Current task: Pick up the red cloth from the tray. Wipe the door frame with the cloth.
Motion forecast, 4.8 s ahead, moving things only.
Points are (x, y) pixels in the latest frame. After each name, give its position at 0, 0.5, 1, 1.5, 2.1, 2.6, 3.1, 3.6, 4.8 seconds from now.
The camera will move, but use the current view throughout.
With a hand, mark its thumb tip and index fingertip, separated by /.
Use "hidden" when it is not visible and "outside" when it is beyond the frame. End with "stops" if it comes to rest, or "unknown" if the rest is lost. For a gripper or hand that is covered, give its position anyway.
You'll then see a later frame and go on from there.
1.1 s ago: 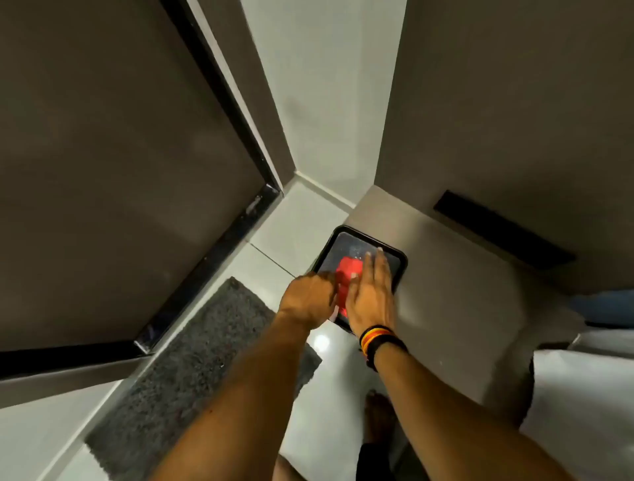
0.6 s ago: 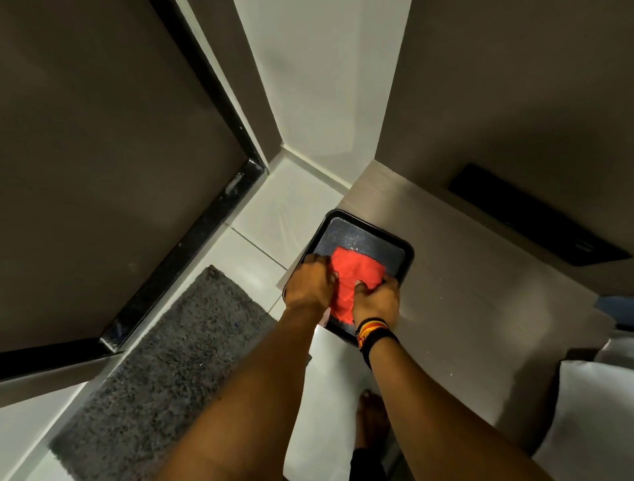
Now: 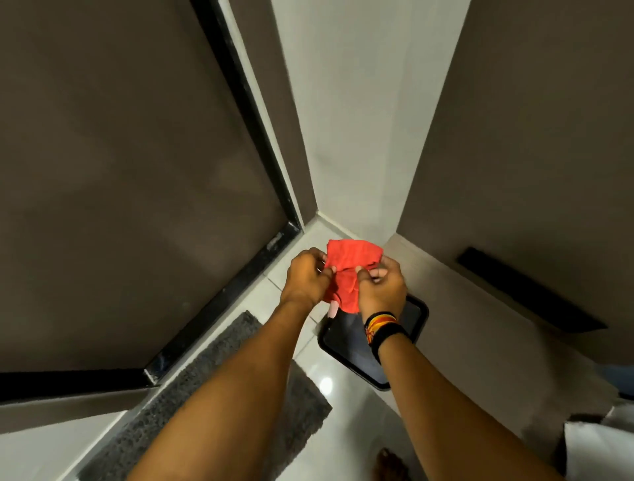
red cloth: (350, 272) outside hidden hidden hidden hidden hidden hidden hidden
left hand: (332, 269)/(330, 265) outside unknown
right hand: (358, 269)/(374, 259) outside unknown

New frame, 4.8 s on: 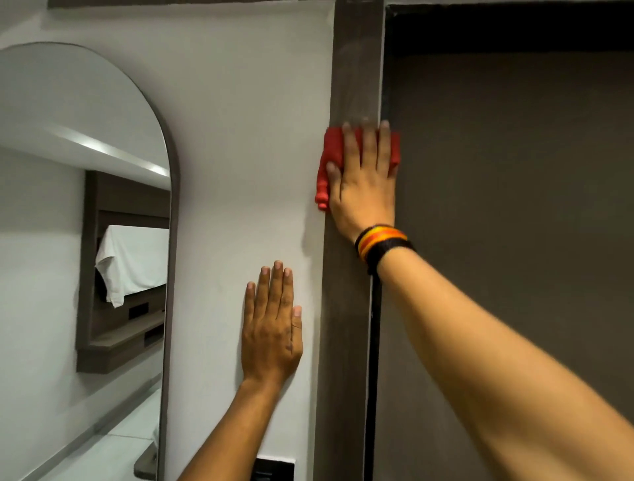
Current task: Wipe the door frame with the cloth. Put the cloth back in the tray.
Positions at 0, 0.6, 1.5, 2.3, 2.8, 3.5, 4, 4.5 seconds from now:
red cloth: (358, 159) (361, 100) (361, 72) (346, 424) (365, 455) outside hidden hidden
left hand: (295, 305)/(282, 271) (294, 307)/(283, 272) (294, 308)/(284, 272) (301, 349)/(295, 316) (340, 435)/(336, 419) outside unknown
right hand: (334, 165)/(349, 129) (339, 106)/(354, 68) (338, 77)/(355, 35) (311, 442)/(335, 394) (370, 465)/(413, 390) outside unknown

